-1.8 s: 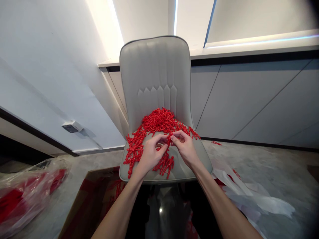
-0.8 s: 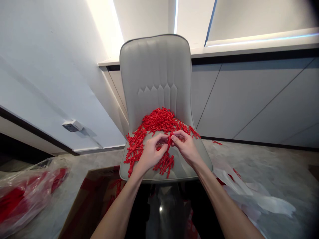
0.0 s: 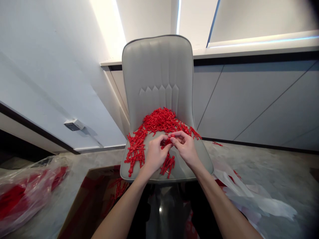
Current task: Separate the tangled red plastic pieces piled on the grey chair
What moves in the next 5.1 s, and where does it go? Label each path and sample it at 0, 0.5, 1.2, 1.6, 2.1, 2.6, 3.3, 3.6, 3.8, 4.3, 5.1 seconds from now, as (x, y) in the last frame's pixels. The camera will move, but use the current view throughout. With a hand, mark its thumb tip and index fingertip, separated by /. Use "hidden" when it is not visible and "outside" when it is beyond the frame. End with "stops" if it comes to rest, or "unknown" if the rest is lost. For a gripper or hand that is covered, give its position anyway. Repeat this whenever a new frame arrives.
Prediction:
red plastic stick assembly: (169, 140) (173, 137) (173, 135) (175, 135) (175, 135) (175, 136) (172, 138) stops
left hand: (173, 143)/(172, 143) (170, 141)/(172, 138) (166, 139)/(168, 139) (166, 140)/(168, 138) (165, 140)/(167, 141) (168, 140)/(169, 141) (171, 140)/(170, 147) (164, 137)/(168, 143) (167, 140)/(169, 141) stops
right hand: (170, 137)/(171, 137) (182, 130)/(182, 128) (181, 130)/(181, 127) (171, 136)/(171, 135) (169, 136)/(170, 135) (171, 136)/(169, 136) (172, 133)/(168, 134) (172, 136)/(171, 134) (175, 133)/(173, 133) stops

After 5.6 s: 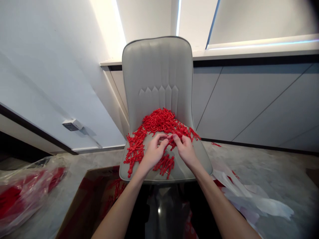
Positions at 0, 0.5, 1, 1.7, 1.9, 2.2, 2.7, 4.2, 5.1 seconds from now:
red plastic stick assembly: (172, 139) (166, 142) (163, 140) (163, 138) (161, 137) (158, 135) (156, 135) (164, 134) (157, 138)
left hand: (167, 140)/(169, 137) (167, 136)/(172, 140) (162, 134)/(168, 136) (169, 135)/(175, 139) (170, 136)/(175, 139) (165, 135)/(169, 139) (164, 134)/(166, 140) (170, 137)/(171, 143) (154, 129)/(161, 134)
right hand: (172, 134)/(167, 140) (160, 142)/(163, 155) (158, 141)/(158, 154) (162, 136)/(162, 149) (160, 136)/(161, 149) (157, 137)/(154, 144) (154, 136)/(156, 145) (162, 139)/(161, 147) (157, 142)/(153, 148)

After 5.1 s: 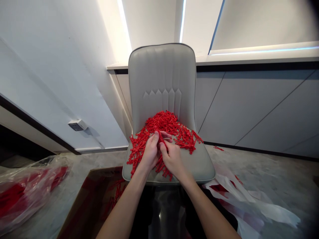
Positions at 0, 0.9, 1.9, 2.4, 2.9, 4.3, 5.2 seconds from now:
red plastic stick assembly: (161, 139) (165, 141) (158, 137) (165, 139) (168, 141) (169, 140) (165, 138)
left hand: (159, 130)/(166, 135) (169, 139)/(173, 144) (154, 130)/(161, 131) (166, 137)/(170, 136) (166, 135)/(170, 134) (171, 142)/(178, 138) (163, 135)/(170, 137)
right hand: (161, 143)/(157, 149) (165, 143)/(160, 151) (161, 141)/(159, 147) (164, 140)/(161, 142) (165, 141)/(163, 139) (167, 142)/(165, 148) (163, 144)/(162, 135)

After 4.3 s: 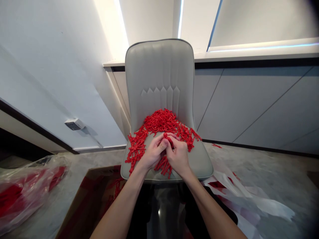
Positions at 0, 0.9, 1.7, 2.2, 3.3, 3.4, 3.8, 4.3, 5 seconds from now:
red plastic stick piece: hidden hidden hidden hidden hidden hidden (181, 141) (187, 139) (181, 132)
small red plastic piece: hidden hidden hidden hidden (167, 139) (167, 139) (167, 139) (169, 136) (164, 132)
left hand: (169, 140)/(176, 135) (161, 133)/(168, 135) (164, 134)/(164, 136) (174, 139)/(177, 136) (165, 148)/(163, 148) (168, 148)/(165, 149) (158, 141)/(159, 142) (166, 143)/(171, 144) (162, 133)/(161, 129)
right hand: (165, 140)/(163, 146) (161, 143)/(160, 134) (162, 141)/(159, 147) (167, 140)/(162, 142) (180, 146)/(179, 148) (184, 144)/(183, 143) (180, 142)/(180, 139) (184, 132)/(183, 138) (177, 131)/(182, 130)

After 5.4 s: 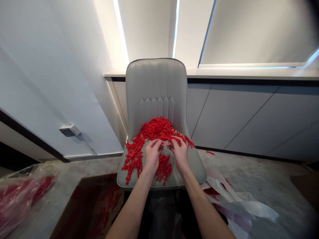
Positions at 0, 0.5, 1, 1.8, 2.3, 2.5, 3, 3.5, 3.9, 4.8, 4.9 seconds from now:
red plastic stick piece: (170, 140) (167, 140) (166, 142) (162, 144) (162, 142) (166, 144) (164, 144) (164, 144) (168, 141) (163, 142) (163, 143)
small red plastic piece: (161, 143) (161, 142) (160, 140) (155, 141) hidden hidden hidden hidden hidden hidden hidden
left hand: (162, 140)/(160, 140) (162, 140)/(160, 140) (158, 140)/(157, 140) (155, 140)/(154, 140) (153, 137)/(153, 136) (142, 143)/(143, 142) (134, 152)/(133, 152) (132, 147)/(132, 146) (156, 142)/(154, 144) (152, 139)/(154, 141) (152, 139)/(155, 140)
right hand: (172, 138)/(173, 137) (169, 144)/(164, 138) (169, 145)/(163, 139) (164, 148)/(157, 141) (164, 144)/(162, 139) (166, 143)/(167, 140) (164, 145)/(167, 142) (164, 145)/(166, 142) (167, 141)/(169, 139) (167, 141)/(163, 138) (166, 142)/(164, 138)

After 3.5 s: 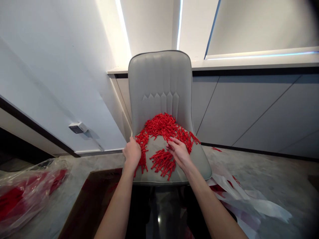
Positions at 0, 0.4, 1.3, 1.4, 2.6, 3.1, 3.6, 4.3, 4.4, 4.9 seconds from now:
red plastic stick piece: (167, 140) (171, 138) (167, 139) (166, 139) (162, 138) (161, 138) stops
short thin red plastic piece: hidden (161, 139) (155, 140) (155, 140) (155, 141) (153, 136) stops
left hand: (136, 144)/(135, 142) (159, 139)/(158, 141) (155, 136)/(157, 138) (156, 136)/(158, 136) (152, 134)/(153, 134) stops
right hand: (168, 141)/(170, 139) (170, 137)/(173, 135) (170, 138)/(167, 134) (169, 139)/(167, 135) (166, 138)/(164, 135) (165, 139)/(162, 135) (164, 140)/(160, 136) stops

